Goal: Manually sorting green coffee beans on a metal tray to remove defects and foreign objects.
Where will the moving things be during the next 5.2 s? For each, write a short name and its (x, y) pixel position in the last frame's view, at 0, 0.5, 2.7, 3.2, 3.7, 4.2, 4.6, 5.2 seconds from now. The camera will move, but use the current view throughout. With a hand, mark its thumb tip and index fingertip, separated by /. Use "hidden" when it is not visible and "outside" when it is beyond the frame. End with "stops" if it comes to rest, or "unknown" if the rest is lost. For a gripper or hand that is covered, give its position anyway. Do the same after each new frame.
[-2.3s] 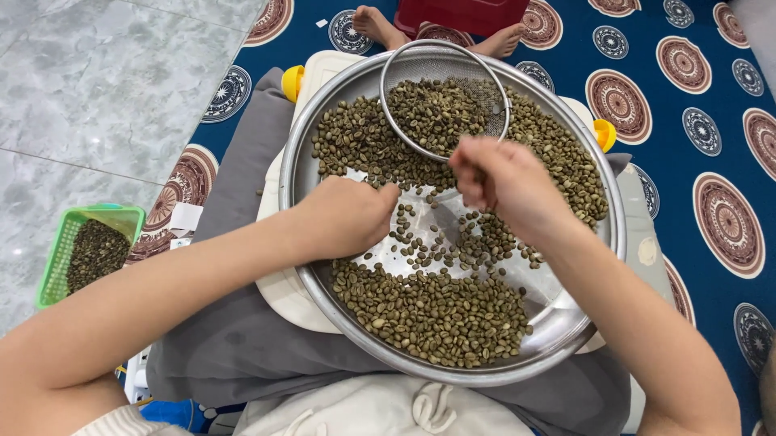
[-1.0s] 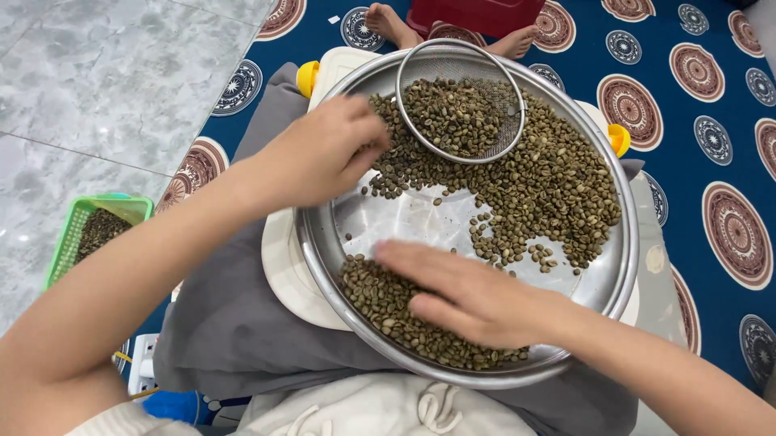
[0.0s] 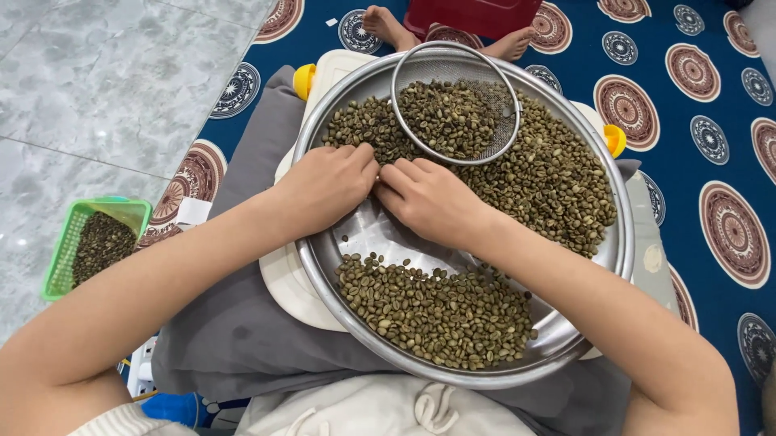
green coffee beans: (378, 179) (382, 169) (517, 243) (517, 243) (523, 228) (525, 231) (524, 228) (505, 234)
left hand: (361, 174)/(360, 169) (374, 144)/(371, 138) unknown

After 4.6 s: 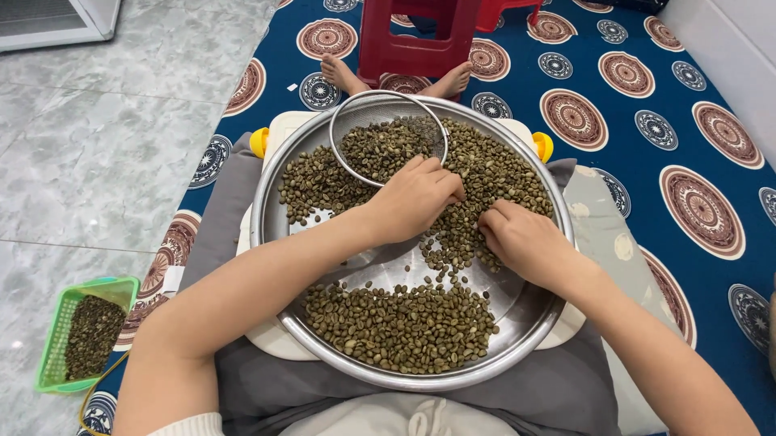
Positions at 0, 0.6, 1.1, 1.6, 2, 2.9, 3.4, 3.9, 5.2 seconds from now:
green coffee beans: (463, 223) (449, 231) (453, 234) (467, 232) (459, 237) (472, 239) (457, 241) stops
left hand: (458, 195)/(453, 194) (435, 226)/(438, 226) (437, 223)/(439, 222) (444, 224)/(446, 219) (457, 213)/(455, 222) (458, 241)/(456, 239) (445, 200)/(447, 214) (447, 238)/(451, 238) (457, 215)/(458, 213)
right hand: (489, 228)/(489, 225) (462, 239)/(459, 235) (464, 243)/(467, 238) (494, 215)/(483, 221) (478, 239)/(474, 236) (494, 226)/(483, 229) (485, 242)/(476, 239) (472, 246)/(470, 243) (477, 217)/(460, 220)

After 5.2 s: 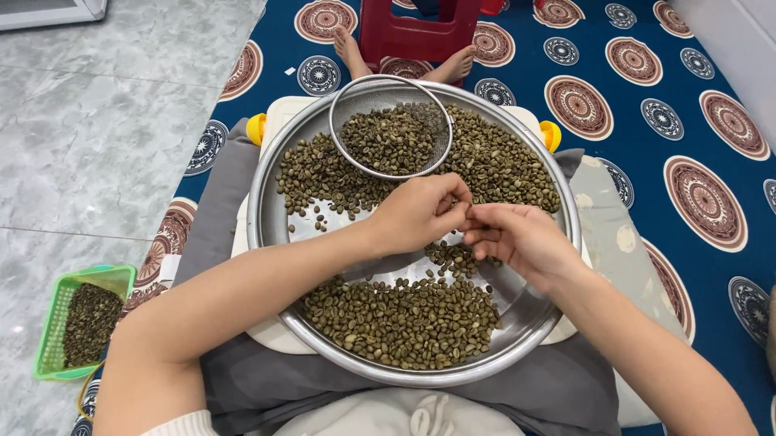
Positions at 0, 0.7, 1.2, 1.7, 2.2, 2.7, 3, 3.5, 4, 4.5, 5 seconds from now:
green coffee beans: (462, 242) (470, 259) (438, 210) (409, 214) (419, 217) (430, 204) (426, 212) (417, 219) (423, 213) (413, 221) (407, 220)
left hand: (461, 209)/(463, 207) (466, 268)/(454, 246) (425, 225)/(419, 216) (372, 213)/(369, 207) (392, 240)/(392, 233) (412, 200)/(411, 196) (412, 205)/(412, 200) (407, 213)/(407, 208) (405, 218)/(405, 216) (392, 225)/(396, 220) (395, 223)/(395, 216)
right hand: (482, 212)/(464, 214) (498, 296)/(520, 287) (438, 232)/(455, 227) (450, 228)/(448, 226) (446, 258)/(445, 255) (463, 193)/(449, 194) (446, 221)/(437, 214) (427, 226)/(426, 220) (445, 212)/(432, 209) (424, 222)/(419, 220) (411, 236)/(419, 230)

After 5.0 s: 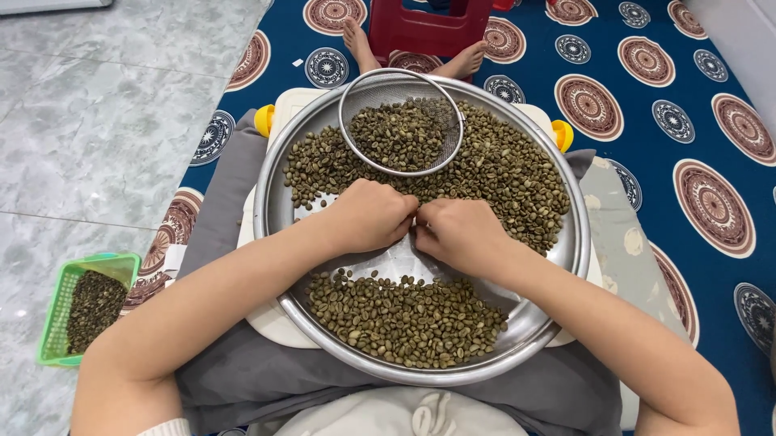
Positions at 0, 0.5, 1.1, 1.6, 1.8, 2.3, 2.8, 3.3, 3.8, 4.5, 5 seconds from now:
left hand: (402, 220)/(402, 213) (403, 182)/(403, 183) (399, 210)/(408, 210) (390, 235)/(391, 229) (390, 233)/(392, 228) (378, 187)/(385, 189) (374, 196)/(391, 210) (375, 197)/(385, 204) (382, 205)/(386, 203) (399, 218)/(400, 214) (398, 170)/(388, 196)
right hand: (419, 233)/(427, 227) (475, 195)/(461, 196) (442, 226)/(432, 219) (430, 213)/(421, 208) (441, 212)/(433, 207) (433, 216)/(426, 210) (431, 219)/(426, 214) (461, 189)/(449, 186) (417, 212)/(412, 208) (441, 196)/(430, 200) (426, 207)/(421, 202)

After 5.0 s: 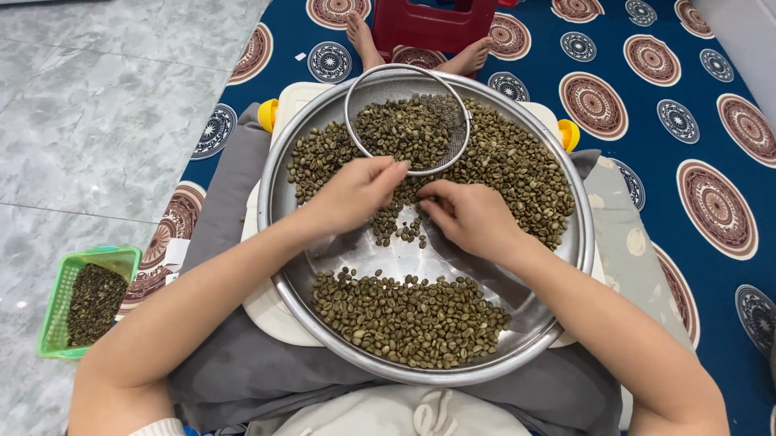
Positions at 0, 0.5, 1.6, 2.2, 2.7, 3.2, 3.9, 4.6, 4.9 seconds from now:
green coffee beans: (404, 212) (401, 214) (402, 218) (418, 220) (407, 218) (417, 222) (420, 224) (418, 226) (424, 223)
left hand: (403, 167)/(392, 193) (389, 200)/(391, 199) (387, 176)/(392, 188) (400, 223)/(403, 223) (400, 194)/(402, 205) (406, 203)/(409, 204) (403, 206)/(407, 207) (397, 224)/(402, 226) (404, 227)/(408, 225)
right hand: (429, 205)/(425, 199) (419, 210)/(410, 205) (433, 227)/(427, 223) (470, 185)/(463, 185) (429, 210)/(424, 204) (440, 231)/(430, 221) (441, 227)/(439, 222) (442, 221)/(441, 217) (445, 208)/(441, 210)

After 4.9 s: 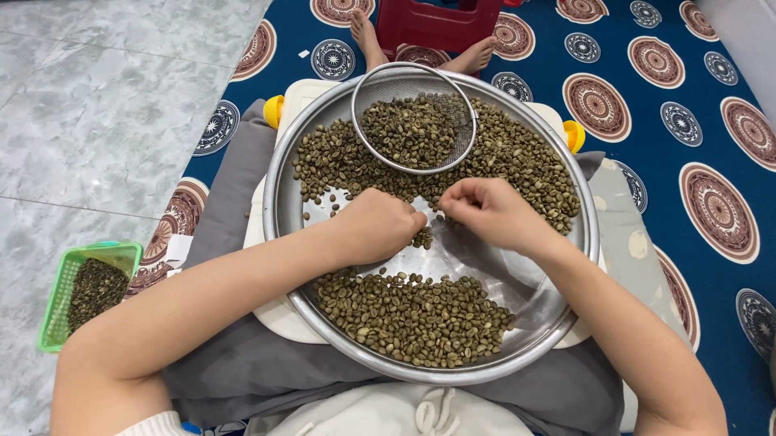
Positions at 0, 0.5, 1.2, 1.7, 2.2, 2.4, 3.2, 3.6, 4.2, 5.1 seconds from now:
green coffee beans: (427, 223) (409, 213) (385, 203) (389, 212) (386, 218) (386, 221) (384, 223) (385, 222) (404, 232) (391, 233)
left hand: (407, 227)/(411, 224) (377, 190)/(386, 204) (360, 184)/(370, 185) (367, 197)/(374, 194) (366, 214)/(371, 211) (366, 221)/(371, 220) (369, 220)/(367, 213) (360, 202)/(365, 212) (369, 230)/(377, 244) (374, 229)/(377, 232)
right hand: (449, 208)/(445, 210) (459, 195)/(445, 194) (407, 195)/(394, 191) (413, 211)/(416, 214) (401, 222)/(391, 214) (398, 218)/(393, 211) (398, 220)/(393, 214) (400, 220)/(399, 217) (428, 188)/(417, 196) (405, 242)/(404, 235)

